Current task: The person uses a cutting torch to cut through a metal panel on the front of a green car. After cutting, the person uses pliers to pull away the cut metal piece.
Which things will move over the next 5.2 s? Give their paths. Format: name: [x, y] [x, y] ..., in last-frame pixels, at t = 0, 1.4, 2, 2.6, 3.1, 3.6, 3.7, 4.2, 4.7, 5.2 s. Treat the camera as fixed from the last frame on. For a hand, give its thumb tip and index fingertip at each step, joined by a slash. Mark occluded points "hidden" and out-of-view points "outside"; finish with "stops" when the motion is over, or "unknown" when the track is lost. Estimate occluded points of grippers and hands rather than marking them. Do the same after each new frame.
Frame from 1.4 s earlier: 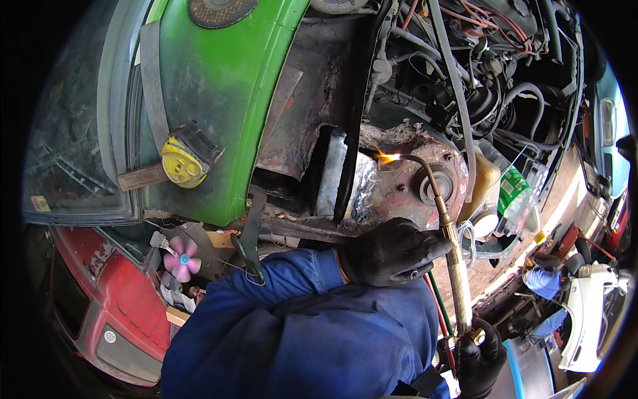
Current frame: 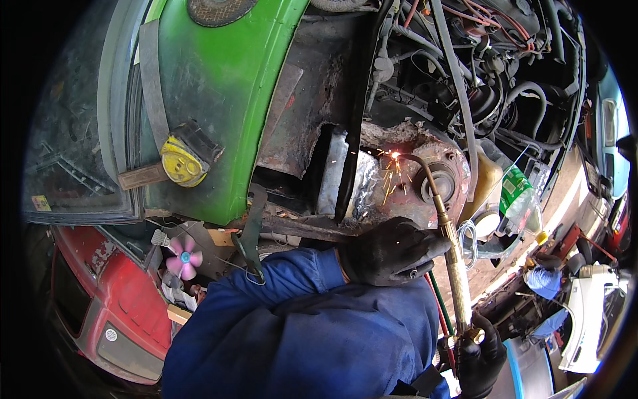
brass cutting torch with hoses: [452, 242] [450, 243] [450, 243] [449, 244] [449, 244] [446, 244] [448, 242] [461, 247] [466, 235] [449, 245]
small yellow lighter: [411, 274] [411, 274] [410, 274] [410, 274] [410, 273] [400, 263] [398, 262] [402, 265] stops
left hand: [423, 262]/[451, 241] [423, 262]/[448, 242] [423, 262]/[447, 242] [423, 262]/[447, 243] [424, 263]/[443, 243] [415, 258]/[438, 233] [413, 257]/[437, 231] [413, 251]/[435, 232] [420, 257]/[442, 242] [419, 254]/[445, 233]

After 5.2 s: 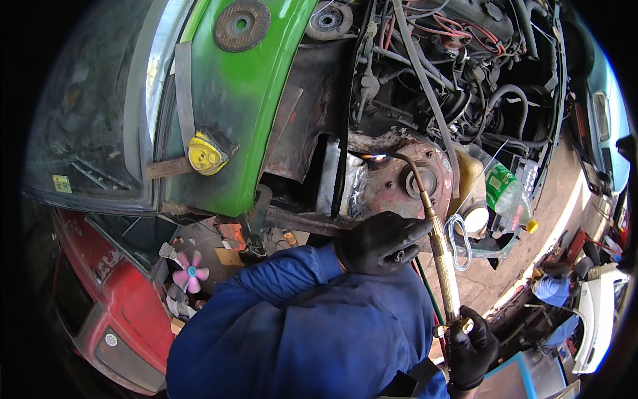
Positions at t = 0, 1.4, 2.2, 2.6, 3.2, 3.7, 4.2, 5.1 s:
left hand: [410, 249]/[430, 222] [412, 244]/[426, 209] [415, 247]/[427, 215] [413, 243]/[426, 210] stops

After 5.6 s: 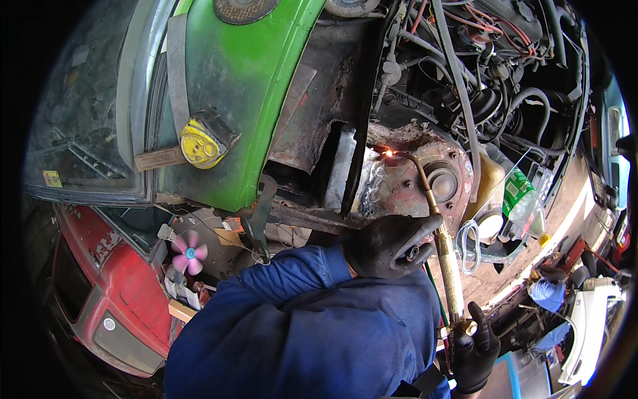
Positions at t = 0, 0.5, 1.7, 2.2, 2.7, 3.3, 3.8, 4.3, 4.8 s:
brass cutting torch with hoses: [442, 234] [441, 234] [443, 235] [443, 234] [456, 238] [460, 233] [463, 237] stops
left hand: [424, 247]/[440, 215] [423, 248]/[440, 215] [424, 249]/[440, 215] [424, 249]/[440, 215] [432, 256]/[453, 217] [431, 256]/[453, 212] stops
right hand: [460, 334]/[474, 306] [460, 333]/[472, 308] [461, 335]/[475, 308] [461, 331]/[465, 313] [465, 340]/[479, 319] [474, 336]/[485, 317] [478, 341]/[489, 324] [476, 346]/[490, 327] [477, 348]/[492, 326]

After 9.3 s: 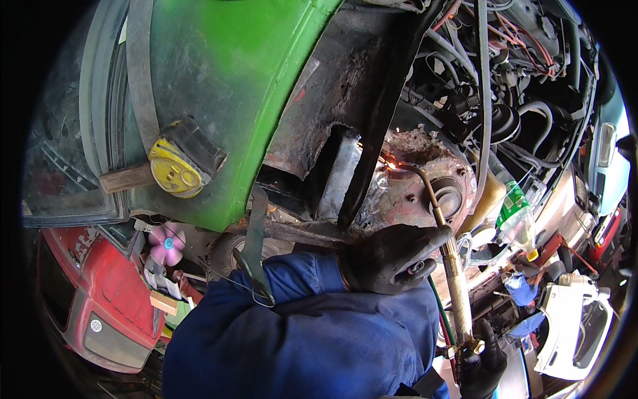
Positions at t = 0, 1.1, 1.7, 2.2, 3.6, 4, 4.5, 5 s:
brass cutting torch with hoses: [450, 251] [463, 244] [548, 328] [546, 341] [550, 185] [553, 188] [552, 199] [552, 199]
left hand: [424, 270]/[449, 227] [426, 271]/[449, 230] [426, 272]/[454, 252] [425, 265]/[451, 253] unknown
right hand: [467, 351]/[481, 322] [464, 347]/[475, 322] [464, 395]/[454, 357] [463, 358]/[476, 348] [508, 222]/[526, 214] [507, 222]/[527, 215] [521, 262]/[542, 254] [522, 358]/[541, 355]

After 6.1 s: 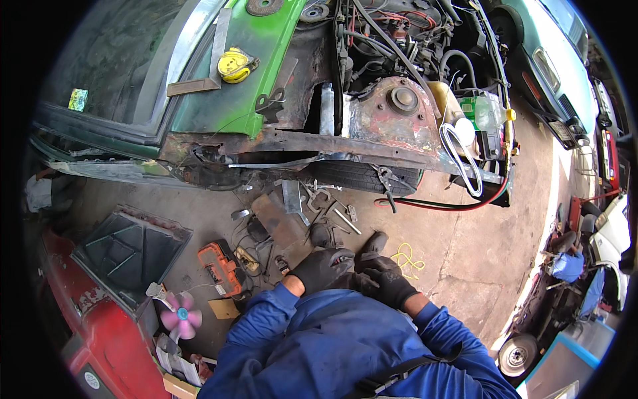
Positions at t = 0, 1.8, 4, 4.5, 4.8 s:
small yellow lighter: [339, 261] [363, 227] [363, 200] stops
left hand: [349, 266]/[354, 256] [333, 134]/[331, 117] unknown
right hand: [364, 289]/[361, 271] [364, 232]/[366, 232] [358, 216]/[361, 213] [346, 220]/[351, 215] [353, 214]/[356, 214]

